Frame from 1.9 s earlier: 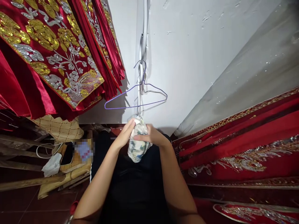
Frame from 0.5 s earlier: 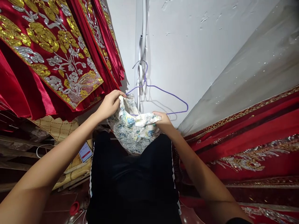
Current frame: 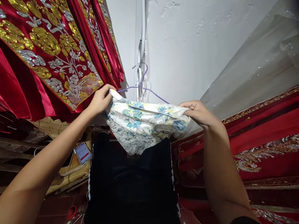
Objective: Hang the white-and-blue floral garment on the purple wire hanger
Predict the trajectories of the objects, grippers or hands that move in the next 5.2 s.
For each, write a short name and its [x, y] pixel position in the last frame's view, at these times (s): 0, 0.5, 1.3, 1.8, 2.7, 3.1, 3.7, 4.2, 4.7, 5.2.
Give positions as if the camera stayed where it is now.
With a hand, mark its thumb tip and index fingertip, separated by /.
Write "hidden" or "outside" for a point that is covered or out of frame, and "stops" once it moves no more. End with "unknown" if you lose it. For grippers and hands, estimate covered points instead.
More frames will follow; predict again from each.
white-and-blue floral garment: [143, 124] [140, 120] [139, 141] [118, 134] [137, 120] [139, 120] [144, 120] [140, 123] [140, 120] [137, 118]
purple wire hanger: [143, 96] [140, 93] [127, 115] [113, 120] [127, 98] [132, 96] [140, 94] [139, 98] stops
left hand: [113, 94]/[116, 91] [114, 98]/[116, 99] [132, 108]/[132, 106] [115, 108]/[117, 106] [128, 86]/[128, 82] [131, 84]/[131, 80] [138, 84]/[139, 83] [138, 129]/[142, 124] [138, 139]/[143, 138] [138, 127]/[139, 123]
right hand: [178, 113]/[177, 109] [165, 106]/[161, 103] [152, 180]/[141, 154] [149, 117]/[151, 126] [169, 87]/[168, 95] [173, 84]/[171, 92] [180, 86]/[178, 95] [177, 95]/[174, 103] [155, 130]/[156, 129] [139, 138]/[141, 140]

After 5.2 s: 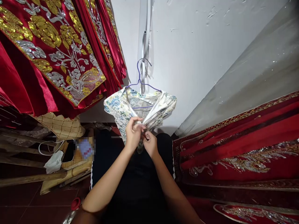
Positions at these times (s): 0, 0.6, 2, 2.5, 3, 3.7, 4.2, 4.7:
white-and-blue floral garment: [140, 116] [141, 115] [147, 118] [137, 137] [142, 129] [142, 127] [134, 126] [136, 126]
left hand: [141, 124]/[142, 121] [144, 95]/[142, 90] [126, 97]/[116, 92] [120, 125]/[122, 124] [151, 135]/[148, 136] [130, 132]/[126, 131] [104, 117]/[105, 119] [108, 105]/[112, 103]
right hand: [141, 136]/[144, 138] [150, 121]/[151, 117] unknown

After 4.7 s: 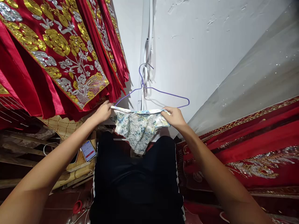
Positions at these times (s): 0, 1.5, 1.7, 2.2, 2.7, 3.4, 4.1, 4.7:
white-and-blue floral garment: [139, 128] [145, 121] [148, 116] [142, 162] [147, 123] [142, 122] [136, 123] [142, 119]
purple wire hanger: [148, 98] [145, 91] [141, 83] [130, 126] [159, 98] [142, 98] stops
left hand: [111, 107]/[115, 106] [115, 91]/[116, 98] [120, 92]/[120, 94] [140, 106]/[141, 112] [122, 100]/[128, 103] [134, 133]/[133, 130] [131, 134]/[128, 128] [140, 141]/[141, 141]
right hand: [163, 112]/[161, 115] [187, 97]/[171, 100] [203, 85]/[180, 87] [146, 119]/[145, 102] [190, 105]/[185, 108] [171, 124]/[168, 129] [138, 139]/[139, 141] [139, 137]/[140, 143]

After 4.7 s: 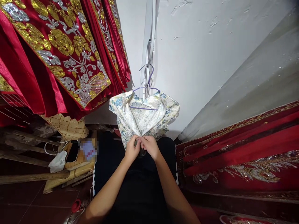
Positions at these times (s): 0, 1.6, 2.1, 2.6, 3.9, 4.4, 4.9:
white-and-blue floral garment: [143, 119] [150, 123] [151, 131] [142, 139] [137, 128] [148, 125] [149, 120]
purple wire hanger: [146, 98] [146, 98] [146, 98] [146, 98] [157, 101] [151, 97] [148, 94]
left hand: [140, 141]/[141, 142] [134, 120]/[134, 123] [153, 127]/[153, 131] [146, 125]/[148, 123] [125, 105]/[129, 100] [122, 97]/[123, 94] [119, 100]/[119, 101]
right hand: [140, 138]/[140, 143] [164, 124]/[163, 127] unknown

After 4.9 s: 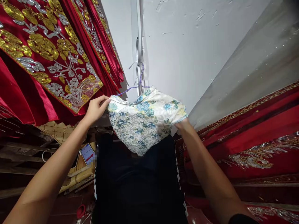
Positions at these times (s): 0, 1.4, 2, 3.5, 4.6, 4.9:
white-and-blue floral garment: [144, 119] [138, 123] [142, 123] [142, 121] [150, 122] [150, 121]
purple wire hanger: [139, 93] [130, 92] [139, 99] [138, 90] [141, 97] [143, 98]
left hand: [111, 102]/[112, 103] [119, 94]/[118, 89] [138, 128]/[140, 121] [135, 98]/[137, 98] [133, 104]/[125, 96] [122, 100]/[124, 96]
right hand: [167, 103]/[161, 104] [171, 88]/[168, 92] [179, 102]/[174, 103] [145, 112]/[146, 102] [195, 98]/[192, 106] [185, 117]/[183, 121]

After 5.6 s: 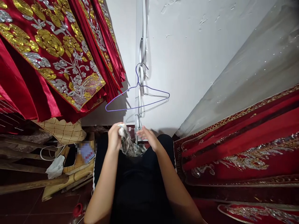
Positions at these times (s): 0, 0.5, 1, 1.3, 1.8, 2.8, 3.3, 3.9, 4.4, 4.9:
white-and-blue floral garment: [129, 143] [146, 138] [147, 134] [137, 132] [136, 126] [144, 121] [146, 121] [147, 122] [150, 121] [142, 121]
purple wire hanger: [138, 95] [138, 95] [138, 95] [138, 95] [145, 97] [144, 95] [142, 94] stops
left hand: [122, 126]/[123, 125] [137, 127]/[140, 123] [140, 140]/[142, 135] [118, 134]/[116, 137] [110, 108]/[112, 108] [121, 103]/[123, 101] [109, 108]/[107, 112] [110, 118]/[106, 127] [126, 127]/[119, 134] [120, 126]/[115, 133]
right hand: [143, 127]/[139, 133] [139, 127]/[131, 118] [151, 126]/[136, 117] [147, 111]/[144, 102] [149, 113]/[151, 117] [171, 101]/[176, 91] [181, 102]/[181, 106] [182, 101]/[180, 103] unknown

